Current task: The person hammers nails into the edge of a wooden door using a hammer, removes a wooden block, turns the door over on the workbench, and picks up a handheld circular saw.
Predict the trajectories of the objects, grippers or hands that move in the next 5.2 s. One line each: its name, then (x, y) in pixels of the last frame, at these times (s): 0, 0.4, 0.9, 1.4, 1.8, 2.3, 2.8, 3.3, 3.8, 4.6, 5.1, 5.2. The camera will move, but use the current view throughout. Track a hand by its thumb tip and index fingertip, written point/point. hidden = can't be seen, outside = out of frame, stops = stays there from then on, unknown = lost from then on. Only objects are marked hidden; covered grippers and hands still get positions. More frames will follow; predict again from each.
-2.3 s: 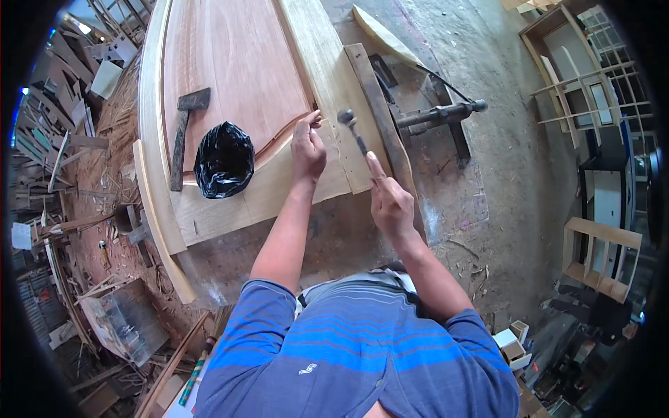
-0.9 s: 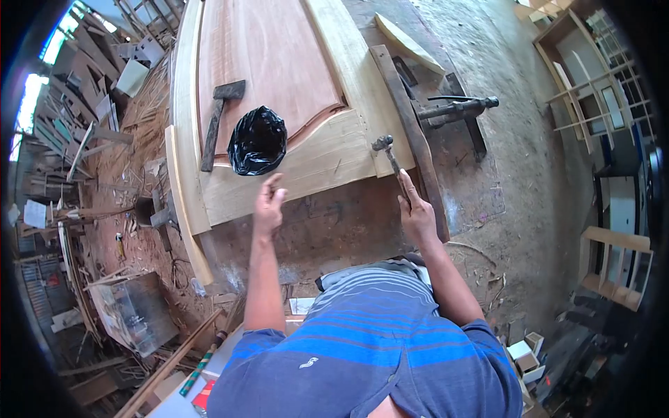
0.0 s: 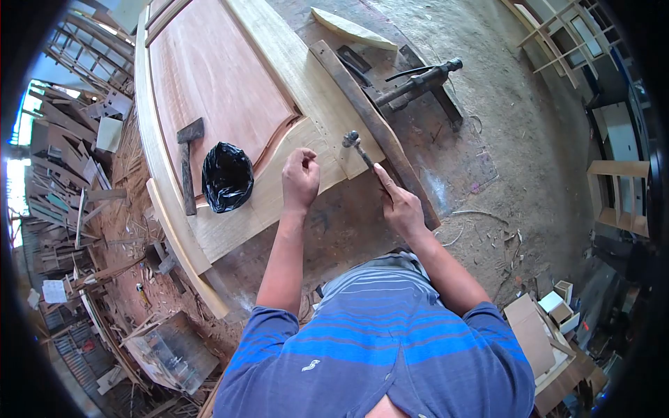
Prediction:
small claw hammer: (365, 158) (366, 156) (365, 155) (354, 144) (352, 142) (384, 124) (349, 151) (350, 147) (380, 153) (371, 154) (352, 148) (352, 149)
left hand: (314, 161)/(312, 155) (329, 135)/(328, 129) (333, 138)/(330, 129) (335, 138)/(328, 123) (334, 139)/(327, 123) (315, 141)/(306, 121) (298, 170)/(301, 161) (296, 168)/(294, 165) (325, 137)/(322, 133) (321, 148)/(321, 143) stops
right hand: (382, 194)/(379, 164) (382, 194)/(381, 163) (380, 191)/(380, 160) (374, 181)/(370, 151) (371, 177)/(368, 146) (376, 169)/(381, 137) (372, 187)/(362, 159) (375, 186)/(358, 158) (386, 190)/(392, 158) (384, 191)/(384, 161) (371, 183)/(366, 154) (372, 184)/(364, 156)

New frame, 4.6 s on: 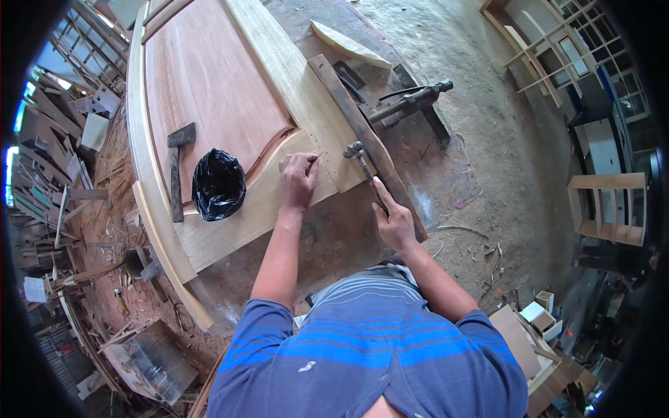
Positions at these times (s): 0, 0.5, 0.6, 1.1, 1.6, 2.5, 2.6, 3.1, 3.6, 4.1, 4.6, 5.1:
small claw hammer: (366, 169) (349, 162) (348, 163) (348, 156) (364, 160) (336, 153) (338, 149) (355, 139) (333, 147) (392, 207) (397, 93) (352, 69)
small nail: (320, 156) (320, 157) (321, 158) (322, 155) (313, 153) (311, 144) (310, 143) (311, 144) (333, 179) (356, 217) hidden hidden
left hand: (316, 161)/(317, 156) (318, 159)/(316, 158) (319, 160)/(316, 158) (317, 158)/(316, 157) (309, 156)/(307, 156) (308, 146)/(306, 145) (308, 144)/(306, 143) (307, 146)/(305, 146) (307, 146)/(305, 145) (351, 222)/(353, 220) (392, 154)/(373, 141) (383, 121)/(361, 101)
right hand: (376, 205)/(379, 176) (364, 197)/(362, 169) (364, 198)/(359, 170) (364, 193)/(361, 166) (374, 201)/(375, 172) (355, 186)/(347, 161) (356, 180)/(348, 153) (354, 177)/(346, 150) (355, 182)/(343, 153) (377, 247)/(375, 235) (398, 126)/(403, 133) (373, 73)/(381, 68)

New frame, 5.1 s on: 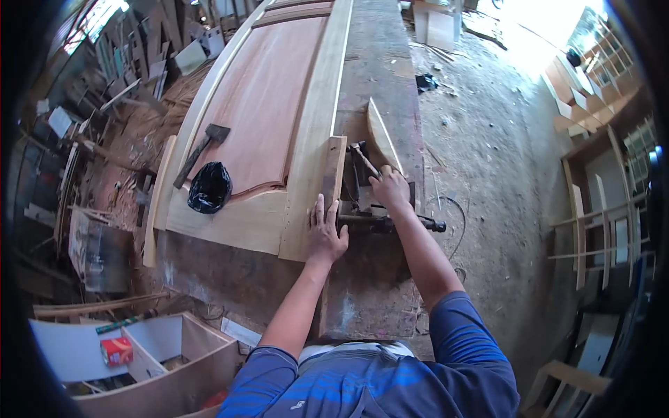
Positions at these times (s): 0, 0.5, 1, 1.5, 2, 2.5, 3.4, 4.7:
dark wooden block: (331, 214) (331, 214) (331, 214) (331, 214) (331, 214) (331, 214) (331, 214) (328, 227)
metal bar clamp with screw handle: (389, 223) (391, 224) (400, 224) (406, 223) (414, 218) (413, 222) (397, 237) (392, 225)
left hand: (344, 227)/(334, 200) (338, 226)/(334, 200) (385, 224)/(384, 204) (428, 195)/(428, 188) (435, 194)/(427, 193) (433, 195)/(423, 195) (435, 194)/(425, 195) (333, 230)/(312, 213)
right hand: (373, 179)/(386, 178) (404, 183)/(411, 184) (458, 150)/(450, 169) (447, 139)/(448, 155) (468, 150)/(465, 171) (455, 252)/(456, 259) (456, 227)/(432, 227) (456, 208)/(435, 235)

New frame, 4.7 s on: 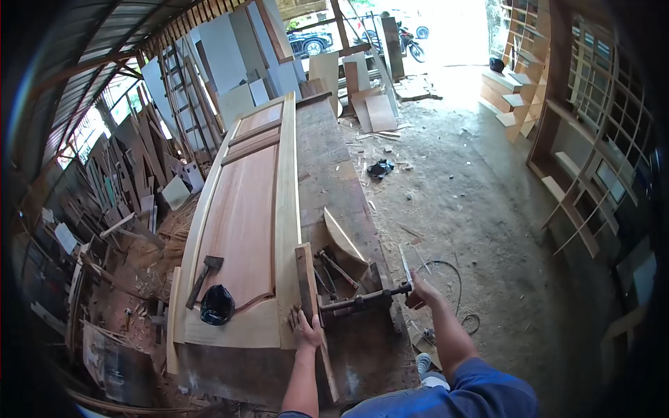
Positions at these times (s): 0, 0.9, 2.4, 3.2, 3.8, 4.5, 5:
wood-handled hatchet: (202, 279) (202, 279) (202, 279) (202, 279) (202, 279) (204, 279) (202, 309)
dark wooden block: (313, 317) (315, 315) (325, 320) (336, 219) (335, 209) stops
left hand: (317, 317)/(299, 309) (322, 323)/(299, 310) (314, 332)/(298, 318) (287, 333)/(282, 318) (249, 333)/(253, 328) (199, 307)/(192, 299) (193, 328)/(194, 330)
right hand: (411, 267)/(405, 296) (420, 283)/(409, 294) (310, 386)/(328, 374) (328, 245)/(333, 230) (256, 322)/(264, 314) (211, 327)/(213, 314) (207, 316)/(210, 312)

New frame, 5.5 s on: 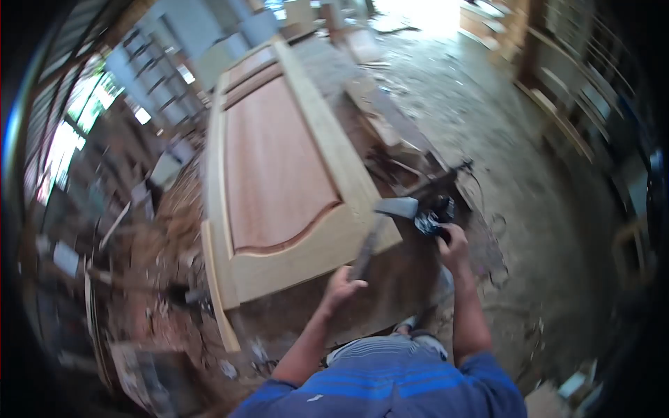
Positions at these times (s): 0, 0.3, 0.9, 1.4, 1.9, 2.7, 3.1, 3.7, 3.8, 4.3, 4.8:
wood-handled hatchet: (373, 236) (441, 234) (449, 239) (452, 254) stops
black plastic bag: (434, 216) (454, 228) stops
pale wooden block: (215, 289) (215, 289) (215, 289) (215, 289) (215, 289) (215, 289) (215, 289) (215, 298) (212, 300) (200, 280) (381, 233)
wooden panel door: (274, 152) (274, 152) (274, 152) (261, 150) (264, 157) (264, 181) (267, 184) (274, 183) (275, 181) (273, 191) (273, 191)
left hand: (364, 283)/(357, 275) (432, 283)/(422, 273) (327, 282)/(323, 279) (230, 300)/(243, 307) (236, 308)/(244, 311) (249, 328)/(251, 325) (255, 349)/(261, 345) (227, 334)/(224, 336) (220, 337)/(218, 338) (228, 358)/(236, 345) (313, 350)/(312, 342)
right hand: (440, 236)/(443, 227) (429, 256)/(434, 255) (449, 255)/(456, 245) (378, 233)/(382, 236) (385, 249)/(387, 251) (393, 278)/(392, 275) (403, 304)/(402, 297) (406, 303)/(411, 299) (409, 300)/(415, 299) (318, 326)/(335, 309) (383, 319)/(400, 291)

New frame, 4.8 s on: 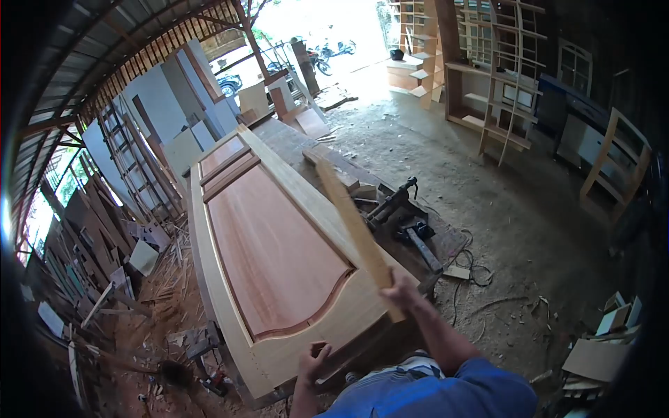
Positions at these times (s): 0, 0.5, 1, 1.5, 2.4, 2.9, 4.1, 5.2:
pale wooden block: (359, 235) (371, 205) stops
wooden panel door: (267, 230) (272, 228) (262, 229) (256, 228) (241, 223) (255, 187) (333, 171) (315, 152)
left hand: (329, 347)/(326, 344) (330, 363)/(317, 358) (264, 389)/(253, 397) (237, 391)/(250, 377) (159, 386)/(148, 361) (114, 283)/(109, 199) (416, 15)/(419, 18) (399, 290)/(407, 289)
right hand: (381, 291)/(386, 267) (397, 221)/(391, 209) (384, 272)/(396, 264) (377, 271)/(402, 261) (367, 282)/(386, 282) (385, 264)/(385, 269) (459, 92)/(409, 80) (397, 41)/(378, 34)

